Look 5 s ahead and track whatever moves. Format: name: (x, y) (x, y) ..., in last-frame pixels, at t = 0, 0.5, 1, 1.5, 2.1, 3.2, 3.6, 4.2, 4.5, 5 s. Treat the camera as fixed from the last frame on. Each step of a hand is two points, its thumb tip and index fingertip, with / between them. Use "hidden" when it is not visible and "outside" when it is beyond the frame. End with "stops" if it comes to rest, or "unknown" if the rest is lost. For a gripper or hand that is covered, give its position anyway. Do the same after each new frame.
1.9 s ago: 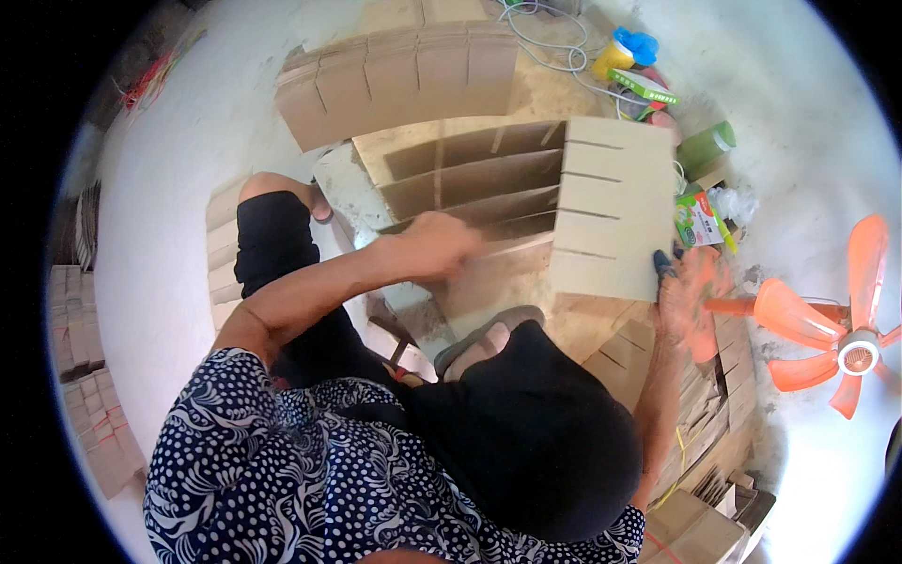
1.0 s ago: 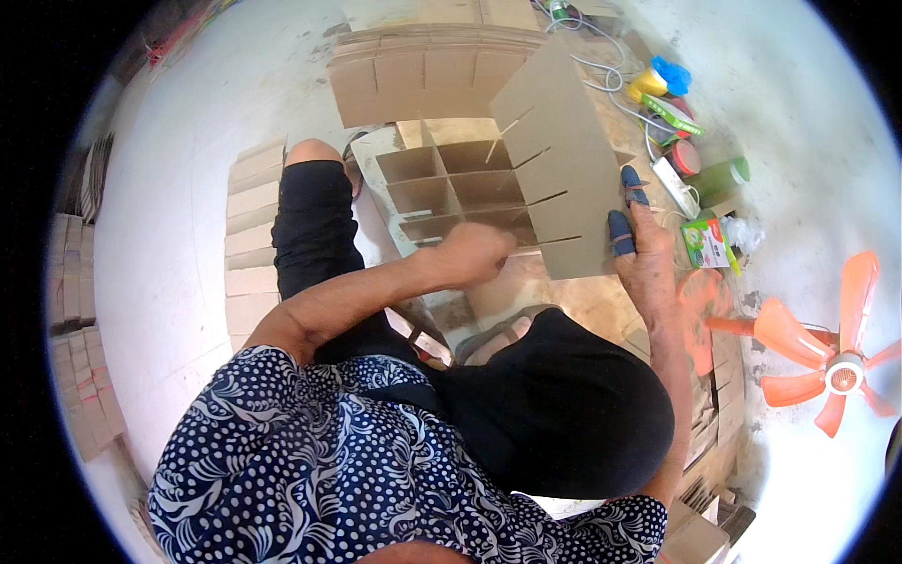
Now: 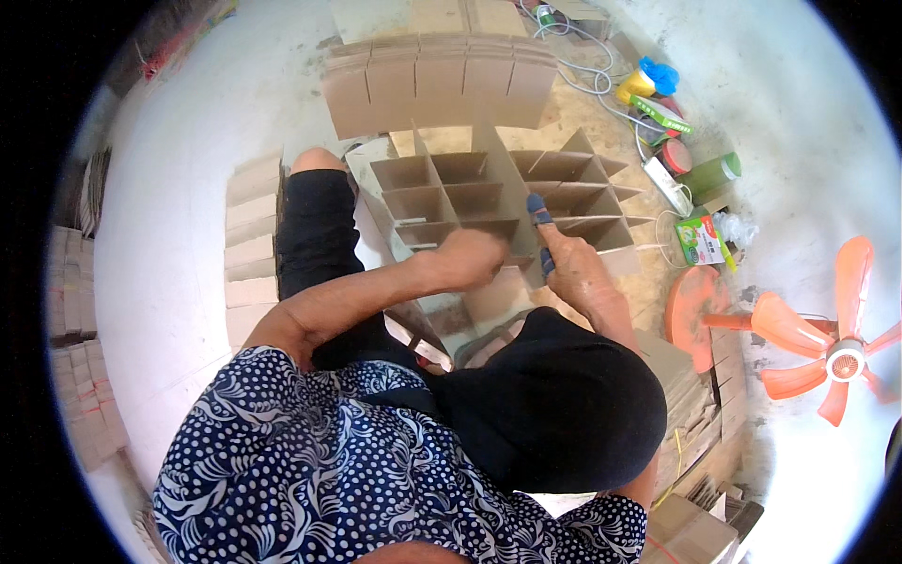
cardboard divider grid: (505, 204) (504, 208) (491, 210) (531, 217) (523, 217) (491, 209) (482, 208) (503, 204) (499, 197) (529, 283)
short slotted cardboard sheet: (510, 195) (506, 196) (503, 201) (514, 196) (487, 192) (487, 188) (484, 186) (486, 183) (489, 184) hidden
short slotted cardboard sheet: hidden hidden hidden (644, 373) (700, 319) (607, 190) (601, 187) (554, 204) (549, 188) hidden
left hand: (481, 275)/(490, 259) (469, 269)/(476, 256) (476, 277)/(485, 263) (532, 268)/(542, 255) (511, 268)/(518, 261) (527, 276)/(531, 270) (522, 279)/(529, 272) (521, 283)/(532, 271) (510, 278)/(529, 260) (442, 258)/(466, 237)
right hand: (558, 263)/(536, 206) (525, 263)/(527, 237) (543, 294)/(544, 271) (617, 417)/(640, 417) (688, 389)/(715, 379) (665, 245)/(672, 207) (656, 247)/(665, 208) (586, 266)/(580, 243) (605, 228)/(604, 209) (524, 286)/(530, 276)

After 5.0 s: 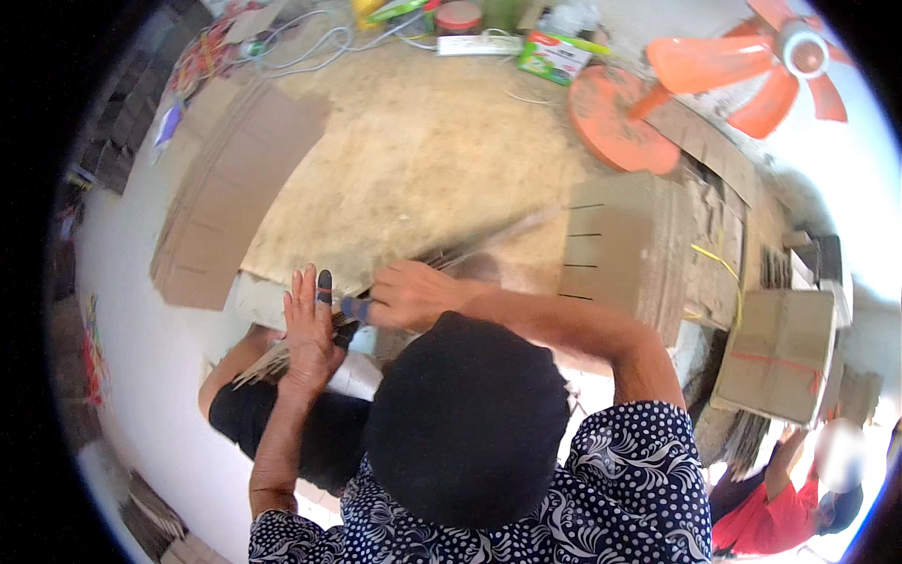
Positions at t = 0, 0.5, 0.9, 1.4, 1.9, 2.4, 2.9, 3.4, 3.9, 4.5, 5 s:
cardboard divider grid: (395, 289) (357, 252) (147, 434) (282, 443) (193, 367) stops
short slotted cardboard sheet: (609, 247) (609, 256) (595, 207) (572, 143) (358, 50) (332, 69) (298, 67) (358, 34) (397, 40) (388, 114) (390, 108)
long slotted cardboard strip: hidden hidden hidden hidden (229, 199) (249, 184) (291, 190) (325, 173) (348, 177) (358, 233) (363, 239)
long slotted cardboard strip: hidden hidden hidden hidden hidden hidden hidden hidden hidden (234, 197) (240, 177)
left hand: (334, 331)/(327, 302) (274, 293)/(276, 284) (173, 451)/(151, 451) (266, 434)/(255, 430) (252, 159)/(243, 145) (239, 165)/(235, 159) (309, 170)/(309, 164) (355, 138)/(358, 130) (387, 136)/(394, 127) (401, 155)/(399, 138) (230, 157)/(219, 154)
right hand: (389, 300)/(382, 290) (616, 317)/(644, 293) (652, 264)/(675, 249) (614, 224)/(625, 201) (430, 88)/(419, 49) (391, 95)/(373, 57) (387, 95)/(347, 65) (431, 85)/(396, 45) (451, 96)/(426, 55) (467, 139)/(456, 115) (441, 127)/(427, 92)

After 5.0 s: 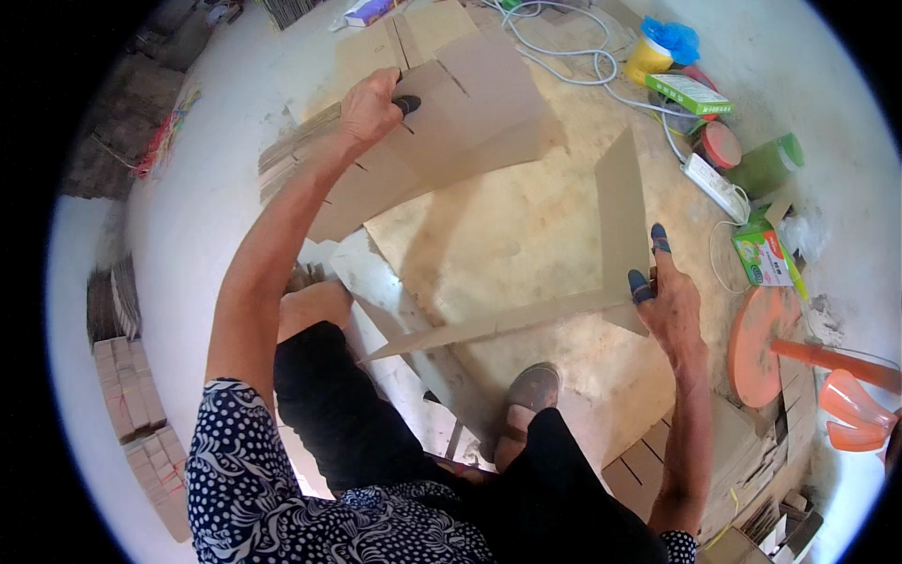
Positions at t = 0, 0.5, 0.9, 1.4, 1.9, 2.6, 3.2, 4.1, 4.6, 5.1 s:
short slotted cardboard sheet: (623, 226) (627, 216) (657, 225) (668, 245) (616, 254) (627, 237) (648, 241) (617, 245) (598, 277) (599, 257)
long slotted cardboard strip: (500, 321) (483, 303) (507, 324) (504, 367) (498, 333) (491, 342) (544, 400) (538, 422) (531, 392) (538, 387)
long slotted cardboard strip: (416, 148) (476, 236) (505, 263) (499, 302) (495, 305) (476, 314) (522, 368) (516, 397) (508, 375) (517, 365)
long slotted cardboard strip: hidden hidden hidden (393, 161) (393, 161) (438, 194) (487, 246) (481, 248) (483, 286) (484, 285)
left hand: (417, 108)/(406, 95) (499, 231)/(502, 224) (527, 272)/(531, 262) (596, 276)/(601, 267) (577, 257)/(583, 237) (448, 174)/(454, 166) (522, 244)/(528, 237) (564, 234)/(567, 225) (487, 150)/(493, 122) (410, 126)/(419, 115)
right hand: (648, 282)/(662, 234) (647, 265)/(655, 208) (673, 291)/(689, 234) (681, 330)/(698, 266) (646, 301)/(647, 256) (647, 295)/(664, 228) (657, 320)/(678, 249) (638, 323)/(654, 242) (664, 309)/(674, 273) (627, 277)/(630, 215)

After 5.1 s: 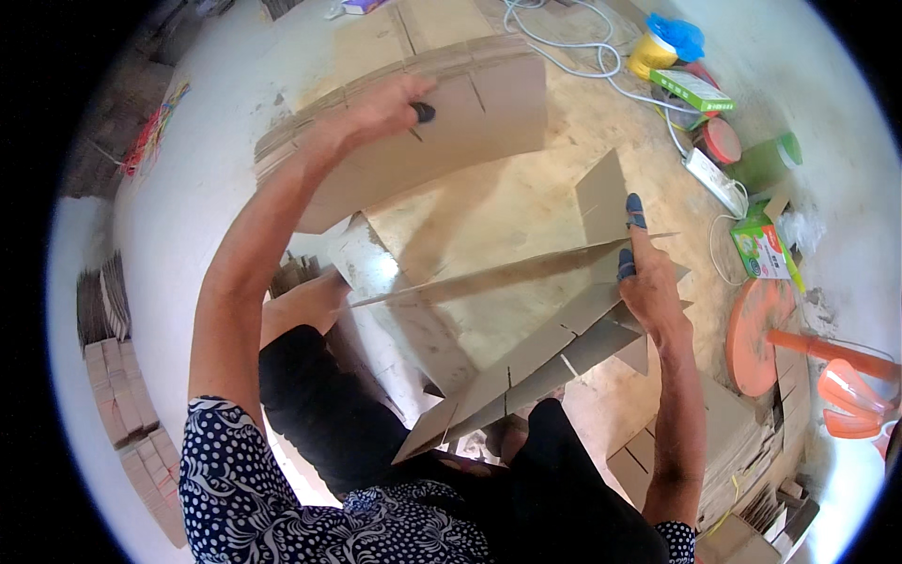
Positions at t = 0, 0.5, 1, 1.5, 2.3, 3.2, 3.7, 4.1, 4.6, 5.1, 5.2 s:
short slotted cardboard sheet: (610, 247) (612, 240) (596, 234) (592, 242) (710, 240) (652, 552) stops
long slotted cardboard strip: (550, 378) (547, 406) (543, 399) (531, 382) (591, 323) (582, 364) (588, 344) (598, 347) (534, 350) stops
long slotted cardboard strip: (528, 355) (521, 380) (525, 383) (517, 364) (589, 257) (484, 361) stops
long slotted cardboard strip: (493, 275) (490, 332) (493, 363) (496, 357) (581, 266) (475, 518) stops
long slotted cardboard strip: (416, 148) (441, 227) (446, 226) (443, 223) (549, 214) (443, 502) stops
short slotted cardboard sheet: hidden hidden hidden hidden hidden (709, 432) (709, 432) (751, 399) (587, 240) (571, 247) (570, 244)
left hand: (416, 112)/(425, 101) (469, 217)/(475, 204) (511, 209)/(515, 198) (527, 186)/(530, 175) (438, 332)/(465, 307) (472, 419)/(472, 402) (490, 371)/(485, 365) (489, 367)/(482, 363) (506, 350)/(496, 348) stops
right hand: (636, 267)/(640, 206) (637, 277)/(655, 214) (637, 278)/(644, 212) (611, 261)/(608, 199) (695, 204)/(685, 178) (690, 481)/(698, 479) (699, 491)/(703, 491) (736, 474)/(742, 465) (667, 345)/(684, 302) (643, 347)/(655, 295) (638, 347)/(648, 294)

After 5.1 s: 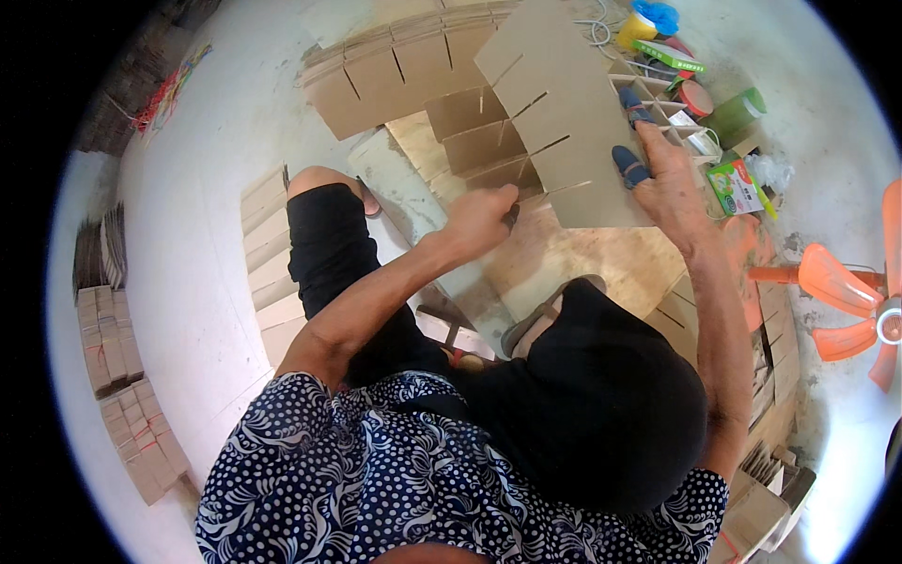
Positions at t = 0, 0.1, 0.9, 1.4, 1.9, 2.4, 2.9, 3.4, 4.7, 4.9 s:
short slotted cardboard sheet: (662, 113) (662, 113) (672, 108) (648, 82) (641, 84) (598, 72) (598, 83) (604, 88) (628, 175) (611, 181)
long slotted cardboard strip: (533, 204) (532, 204) (511, 225) (511, 225) (511, 225) (511, 225) (511, 225) (540, 220) (531, 224) (527, 236)
long slotted cardboard strip: (505, 175) (505, 175) (505, 175) (505, 175) (505, 175) (505, 175) (505, 175) (509, 191) (524, 195) (517, 209)
long slotted cardboard strip: (486, 144) (486, 144) (491, 154) (489, 168) (489, 168) (489, 168) (489, 168) (504, 171) (508, 156) (504, 169)
long slotted cardboard strip: (465, 110) (465, 110) (465, 110) (472, 110) (473, 130) (461, 122) (466, 124) (478, 128) (493, 130) (483, 142)
short slotted cardboard sheet: (564, 120) (563, 119) (549, 132) (542, 137) (541, 140) (531, 147) (523, 151) (525, 168) (417, 173) (421, 176)
short slotted cardboard sheet: hidden hidden hidden hidden hidden hidden hidden hidden (704, 333) (740, 321)
left hand: (509, 214)/(503, 206) (510, 214)/(504, 206) (468, 166)/(475, 151) (465, 130)/(470, 100) (450, 138)/(457, 128) (458, 124)/(462, 117) (455, 125)/(459, 119) (450, 135)/(457, 121) (465, 243)/(469, 231) (468, 250)/(475, 238)
right hand: (623, 155)/(623, 111) (619, 156)/(619, 112) (609, 188)/(608, 125) (604, 191)/(605, 128) (600, 197)/(598, 147) (581, 184)/(562, 129) (570, 190)/(548, 137) (575, 225)/(550, 183) (687, 394)/(717, 391) (713, 398)/(733, 394)

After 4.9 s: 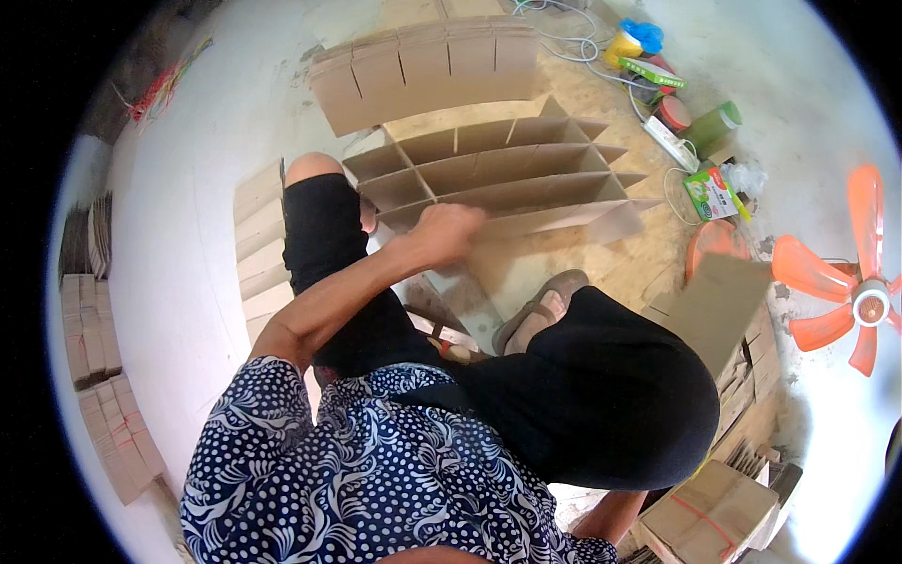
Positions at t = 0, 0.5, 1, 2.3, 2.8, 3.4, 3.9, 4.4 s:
short slotted cardboard sheet: (595, 155) hidden hidden hidden hidden hidden hidden (582, 140)
long slotted cardboard strip: (514, 226) (520, 224) (522, 231) (516, 222) (513, 236) (514, 247) (514, 239) (502, 240)
long slotted cardboard strip: (507, 197) (504, 198) (493, 199) (481, 193) (474, 207) (485, 216) (506, 209) (498, 204)
long slotted cardboard strip: (493, 169) (488, 171) (477, 171) (468, 167) (461, 178) (469, 188) (493, 173) (488, 173)
long slotted cardboard strip: (479, 138) (473, 140) (461, 141) (447, 137) (448, 148) (446, 159) (468, 141) (478, 142)
short slotted cardboard sheet: (416, 172) (427, 169) (432, 174) (431, 168) (433, 179) (430, 188) (418, 174) (418, 178)
short slotted cardboard sheet: (716, 310) (649, 167) (568, 141) (491, 142) (493, 159) (500, 178) (489, 182) (476, 166)
short slotted cardboard sheet: hidden (609, 218) hidden (614, 196) (614, 196) (614, 196) (614, 196) (644, 198)
left hand: (460, 238)/(466, 227) (472, 241)/(476, 231) (478, 242)/(483, 229) (485, 238)/(490, 225) (483, 250)/(491, 237) (481, 261)/(486, 248) (453, 252)/(462, 236) (508, 246)/(518, 233)
right hand: (694, 384)/(713, 381) (697, 229)/(698, 214) (636, 221)/(653, 180) (547, 241)/(533, 195) (547, 253)/(534, 193) (548, 263)/(535, 216) (669, 252)/(685, 234) (693, 248)/(701, 224)

